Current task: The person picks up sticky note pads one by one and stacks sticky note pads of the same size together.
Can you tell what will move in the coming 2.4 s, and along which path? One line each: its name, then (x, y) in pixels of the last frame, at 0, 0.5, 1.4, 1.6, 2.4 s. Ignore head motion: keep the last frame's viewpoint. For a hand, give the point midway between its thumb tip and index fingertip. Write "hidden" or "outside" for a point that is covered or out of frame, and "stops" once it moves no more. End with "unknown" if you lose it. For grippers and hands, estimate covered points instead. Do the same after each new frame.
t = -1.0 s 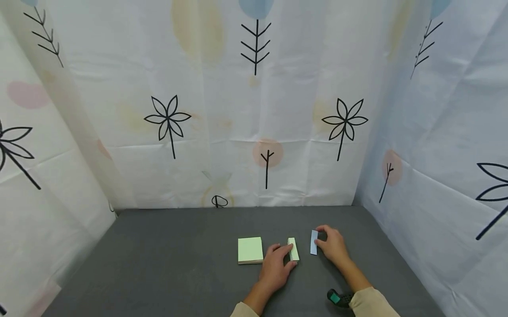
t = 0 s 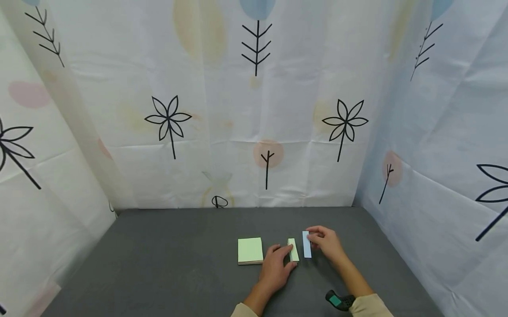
narrow light blue sticky note pad: (306, 245) (298, 247) (295, 249) (294, 249) hidden
right hand: (307, 235) (298, 239) (294, 242) (294, 242) unknown

